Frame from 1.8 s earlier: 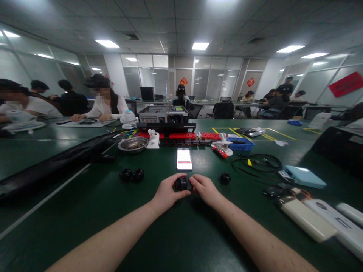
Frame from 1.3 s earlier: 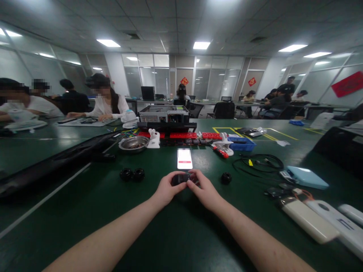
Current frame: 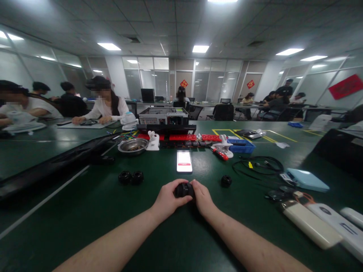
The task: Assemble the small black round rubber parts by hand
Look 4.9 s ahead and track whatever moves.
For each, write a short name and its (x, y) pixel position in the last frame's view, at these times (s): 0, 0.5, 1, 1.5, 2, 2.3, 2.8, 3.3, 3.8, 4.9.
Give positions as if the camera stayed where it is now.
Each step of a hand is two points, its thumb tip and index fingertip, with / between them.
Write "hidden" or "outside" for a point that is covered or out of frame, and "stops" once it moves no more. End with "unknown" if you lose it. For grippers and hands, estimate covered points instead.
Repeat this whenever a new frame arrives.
black round threaded fitting: (185, 190) (179, 186) stops
left hand: (191, 197)/(189, 182) (184, 182)/(184, 182) (188, 193)/(185, 180) (185, 187)/(184, 181) (186, 187)/(185, 179) (182, 180)/(183, 182) (186, 189)/(184, 179) (183, 179)/(184, 182) (187, 192)/(185, 180) (185, 193)/(184, 179)
right hand: (194, 178)/(191, 190) (186, 192)/(187, 178) (189, 181)/(188, 187) (190, 185)/(188, 179) (188, 185)/(189, 191) (187, 194)/(185, 181) (189, 182)/(187, 191) (186, 195)/(184, 178) (188, 184)/(188, 194) (189, 182)/(188, 191)

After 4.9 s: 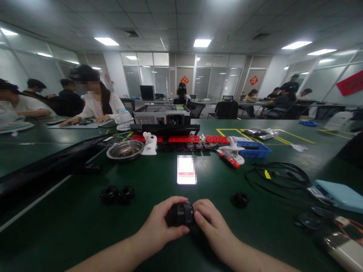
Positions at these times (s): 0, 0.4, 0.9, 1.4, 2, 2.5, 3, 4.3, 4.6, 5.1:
left hand: (188, 228)/(186, 202) (185, 219)/(185, 204) (187, 224)/(186, 195) (188, 227)/(187, 201) (187, 219)/(186, 203) (188, 227)/(188, 200) (188, 221)/(185, 202) (188, 225)/(187, 199) (186, 214)/(186, 208) (189, 226)/(188, 203)
right hand: (193, 209)/(193, 220) (188, 225)/(190, 208) (189, 221)/(192, 214) (195, 209)/(191, 213) (193, 218)/(191, 196) (192, 211)/(193, 215) (196, 209)/(192, 199) (191, 215)/(190, 212) (192, 225)/(187, 202) (196, 210)/(194, 220)

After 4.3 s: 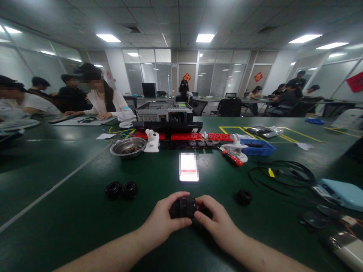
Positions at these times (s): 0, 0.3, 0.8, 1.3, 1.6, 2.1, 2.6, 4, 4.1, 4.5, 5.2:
left hand: (191, 221)/(190, 195) (189, 210)/(189, 204) (191, 222)/(190, 199) (191, 217)/(189, 202) (190, 223)/(191, 199) (191, 218)/(190, 200) (191, 225)/(192, 199) (190, 213)/(190, 203) (190, 214)/(190, 205) (191, 223)/(191, 199) (192, 225)/(192, 201)
right hand: (194, 211)/(193, 208) (195, 221)/(190, 199) (199, 206)/(197, 216) (194, 222)/(191, 202) (197, 205)/(197, 214) (195, 220)/(193, 205) (197, 207)/(197, 213) (196, 222)/(193, 206) (196, 225)/(193, 208) (197, 205)/(199, 216) (197, 213)/(195, 193)

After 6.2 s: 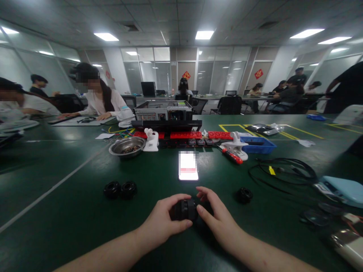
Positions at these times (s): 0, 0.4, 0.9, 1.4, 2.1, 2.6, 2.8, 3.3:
left hand: (191, 224)/(191, 199) (191, 220)/(190, 199) (189, 220)/(190, 196) (190, 217)/(189, 196) (190, 224)/(191, 198) (190, 216)/(190, 198) (189, 215)/(189, 202) (190, 223)/(191, 198)
right hand: (199, 205)/(196, 191) (194, 217)/(192, 204) (195, 210)/(193, 200) (194, 216)/(192, 204) (197, 206)/(193, 208) (194, 215)/(191, 204) (196, 223)/(190, 199) (197, 208)/(193, 198)

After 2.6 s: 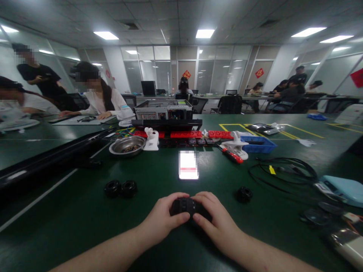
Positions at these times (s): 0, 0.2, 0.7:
right hand: (194, 214)/(191, 202) (196, 222)/(190, 198) (197, 206)/(193, 197)

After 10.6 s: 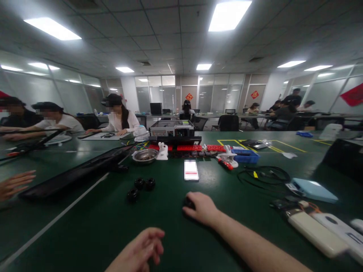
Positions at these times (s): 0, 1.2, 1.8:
black round threaded fitting: (189, 202) (201, 193) (199, 193)
right hand: (188, 209)/(192, 203) (201, 181)/(203, 198) (200, 183)/(198, 196)

